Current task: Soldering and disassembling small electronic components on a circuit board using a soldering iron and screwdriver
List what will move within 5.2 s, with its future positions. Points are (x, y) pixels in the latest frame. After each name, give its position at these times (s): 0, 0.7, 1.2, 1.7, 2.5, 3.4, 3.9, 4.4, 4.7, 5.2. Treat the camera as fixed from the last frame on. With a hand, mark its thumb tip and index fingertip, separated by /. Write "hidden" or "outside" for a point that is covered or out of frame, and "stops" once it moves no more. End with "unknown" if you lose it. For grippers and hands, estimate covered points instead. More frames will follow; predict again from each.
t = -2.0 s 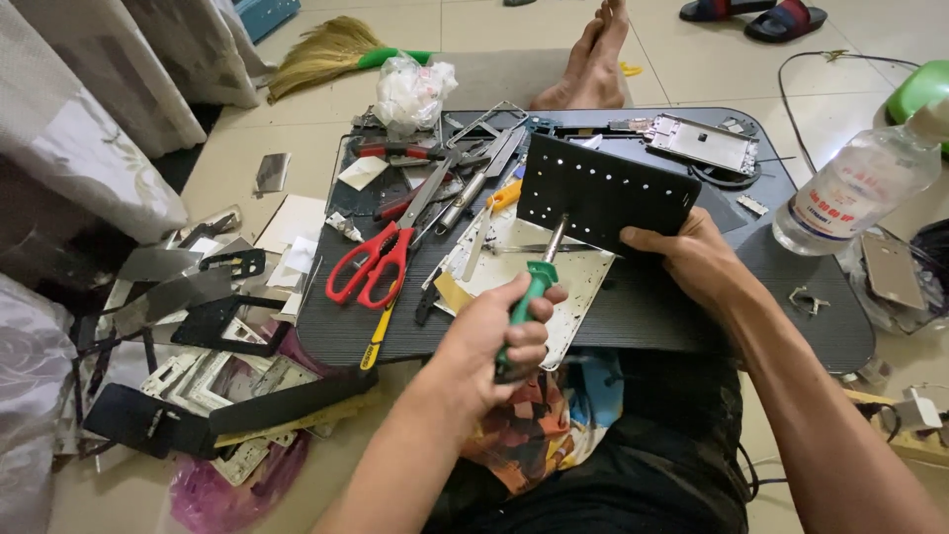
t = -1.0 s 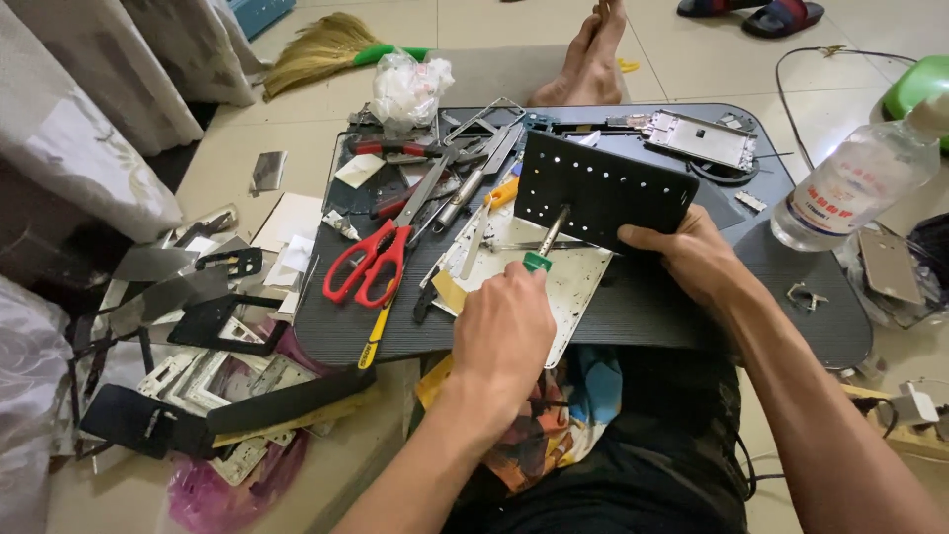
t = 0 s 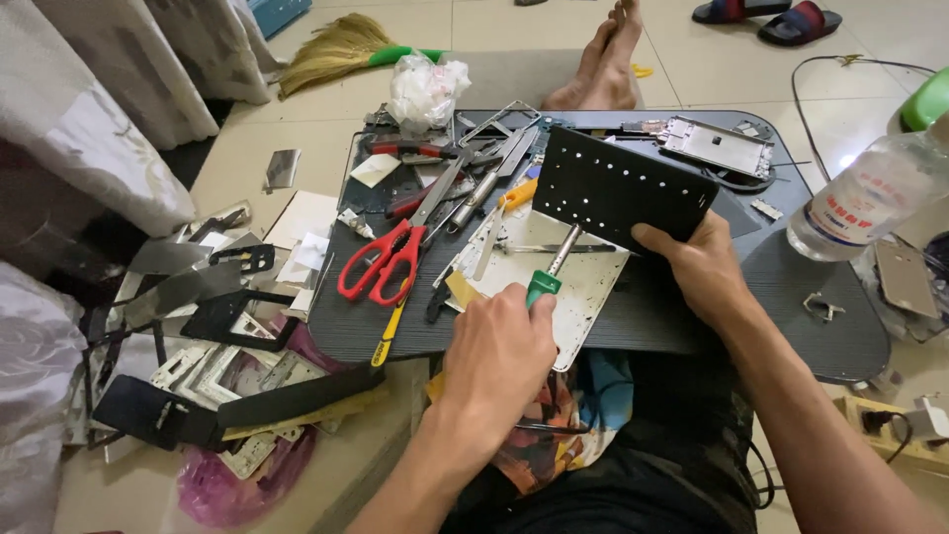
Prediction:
left hand: (547, 299)/(531, 327) (552, 290)/(547, 327) (556, 281)/(551, 318) (557, 282)/(552, 319) (563, 300)/(546, 325) (561, 292)/(557, 344) (541, 274)/(579, 298) (537, 276)/(575, 295) (556, 291)/(540, 322) (554, 296)/(539, 321)
right hand: (636, 232)/(648, 225) (653, 211)/(654, 215) (645, 224)/(649, 223) (644, 225)/(647, 230) (638, 237)/(643, 231) stops

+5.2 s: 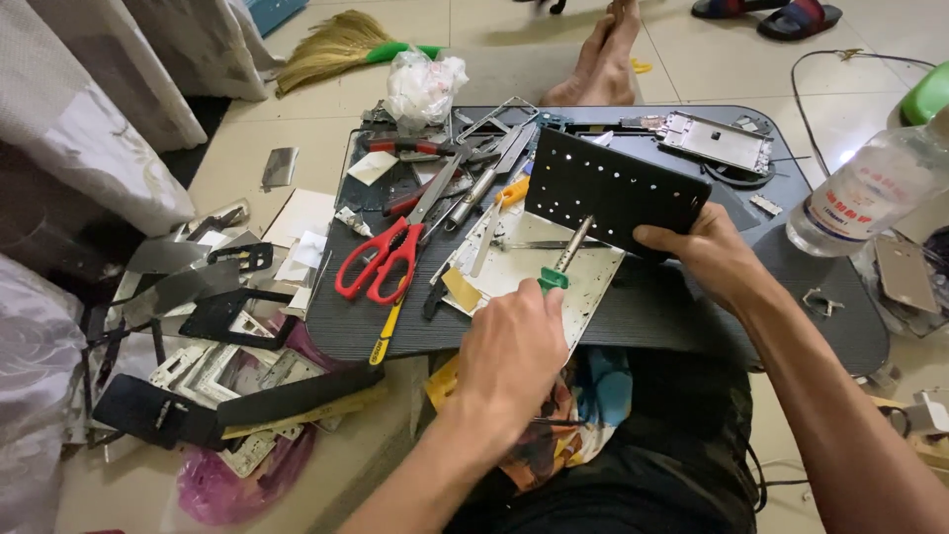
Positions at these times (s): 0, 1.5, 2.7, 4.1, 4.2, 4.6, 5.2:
left hand: (556, 291)/(540, 317) (540, 269)/(576, 291) (538, 268)/(572, 307) (561, 287)/(545, 315) (561, 281)/(571, 313) (560, 279)/(541, 307) (549, 264)/(568, 299)

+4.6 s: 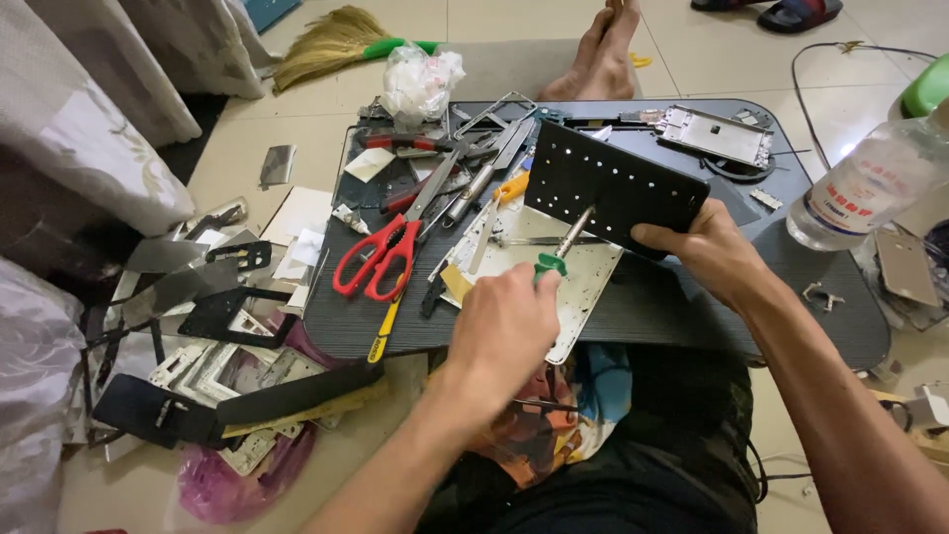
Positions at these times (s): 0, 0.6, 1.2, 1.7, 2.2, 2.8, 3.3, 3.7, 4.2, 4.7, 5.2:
green-handled soldering iron: (547, 270) (554, 270) (556, 267) (566, 261) (581, 267) (585, 262) (587, 260) (588, 258) (588, 257) (585, 260) (572, 273)
left hand: (555, 275)/(537, 303) (544, 261)/(564, 295) (534, 253)/(574, 283) (560, 256)/(582, 288) (577, 267)/(594, 301) (580, 267)/(593, 299) (580, 265)/(593, 299) (584, 265)/(597, 298) (583, 261)/(595, 294) (581, 262)/(589, 303) (555, 260)/(595, 295)
right hand: (640, 238)/(643, 234) (641, 239)/(644, 234) (635, 238)/(641, 236) (647, 219)/(653, 224) (648, 214)/(654, 216) (651, 214)/(656, 216) (650, 213)/(654, 217) (654, 213)/(655, 216) (656, 214)/(657, 218) (651, 215)/(653, 217) (641, 232)/(649, 229)

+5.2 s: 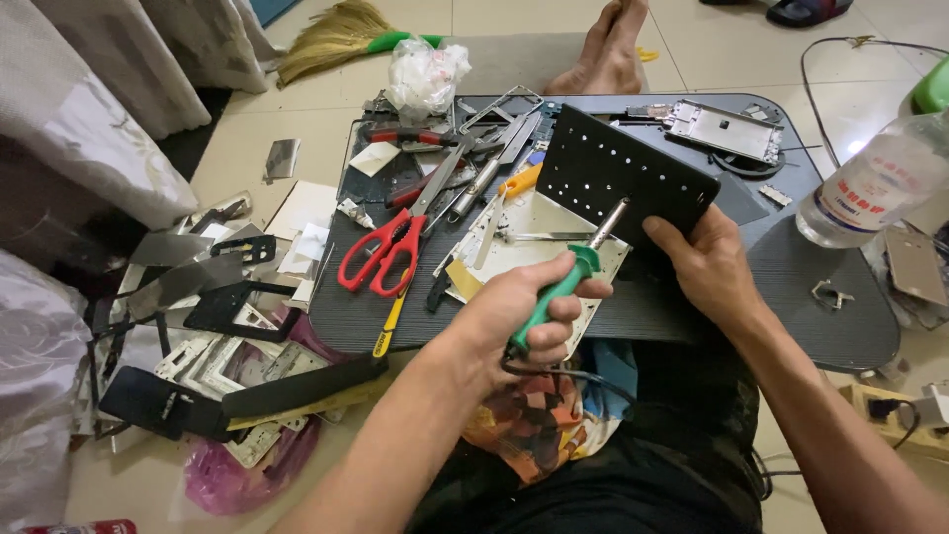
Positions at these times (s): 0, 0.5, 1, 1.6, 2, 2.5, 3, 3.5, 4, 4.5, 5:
left hand: (563, 254)/(602, 289) (566, 271)/(583, 307) (572, 282)/(545, 310) (573, 278)/(549, 302) (579, 268)/(559, 302) (573, 288)/(556, 300) (557, 253)/(591, 281) (558, 251)/(591, 275) (560, 257)/(593, 288) (579, 272)/(578, 303) (579, 269)/(565, 307)

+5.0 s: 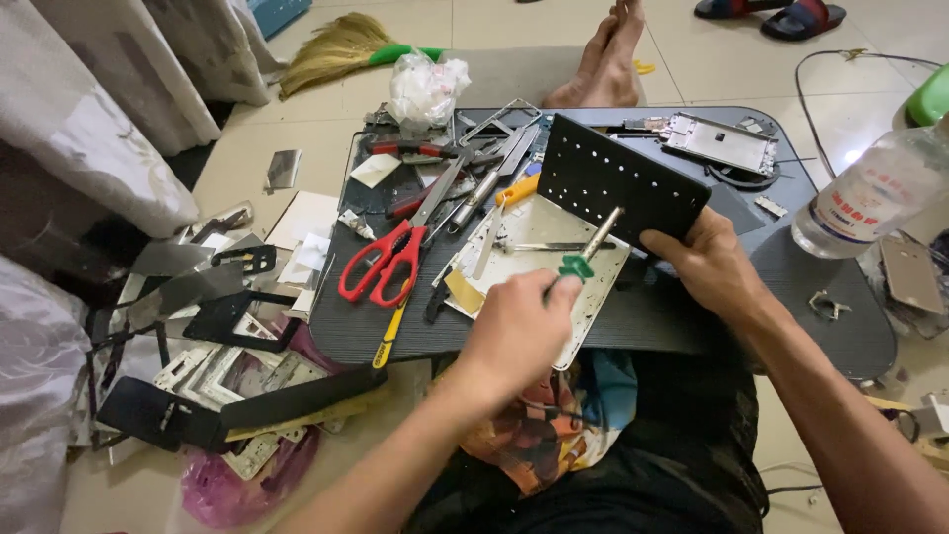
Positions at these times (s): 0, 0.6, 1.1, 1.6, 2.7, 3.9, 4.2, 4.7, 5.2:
left hand: (577, 278)/(564, 316) (565, 246)/(585, 292) (586, 279)/(578, 325) (581, 287)/(559, 303) (581, 280)/(559, 302) (587, 275)/(558, 289) (569, 253)/(607, 277) (577, 284)/(571, 336) (579, 272)/(573, 318)

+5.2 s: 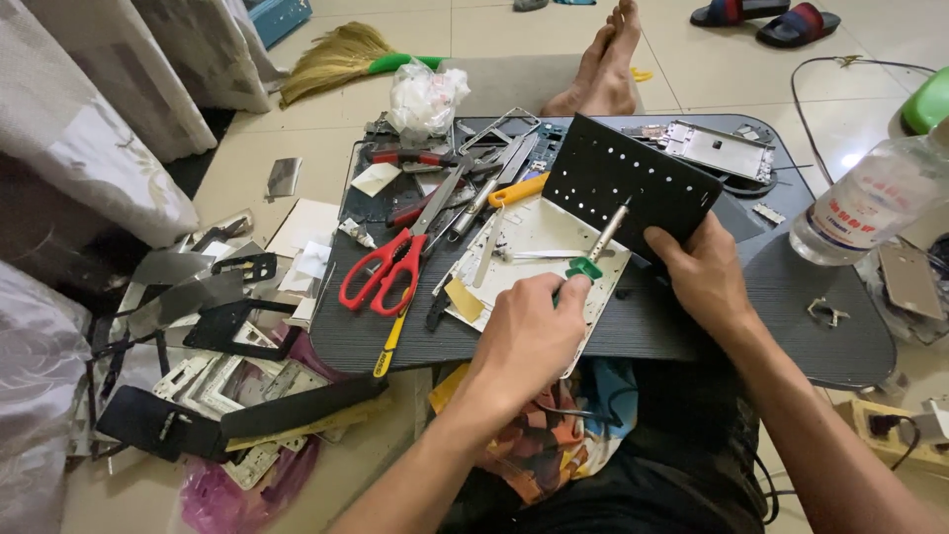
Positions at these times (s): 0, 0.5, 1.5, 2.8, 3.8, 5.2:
green-handled soldering iron: (581, 273) (590, 260) (573, 254) (582, 270) (590, 245) (593, 260)
left hand: (577, 279)/(571, 325) (584, 264)/(576, 316) (584, 267)/(557, 283) (575, 306)/(559, 280) (595, 261)/(573, 263) (586, 266)/(576, 317)
right hand: (652, 236)/(665, 226) (651, 237)/(672, 217) (646, 246)/(652, 235) (654, 234)/(657, 239) (655, 234)/(661, 235) (682, 218)/(699, 201)

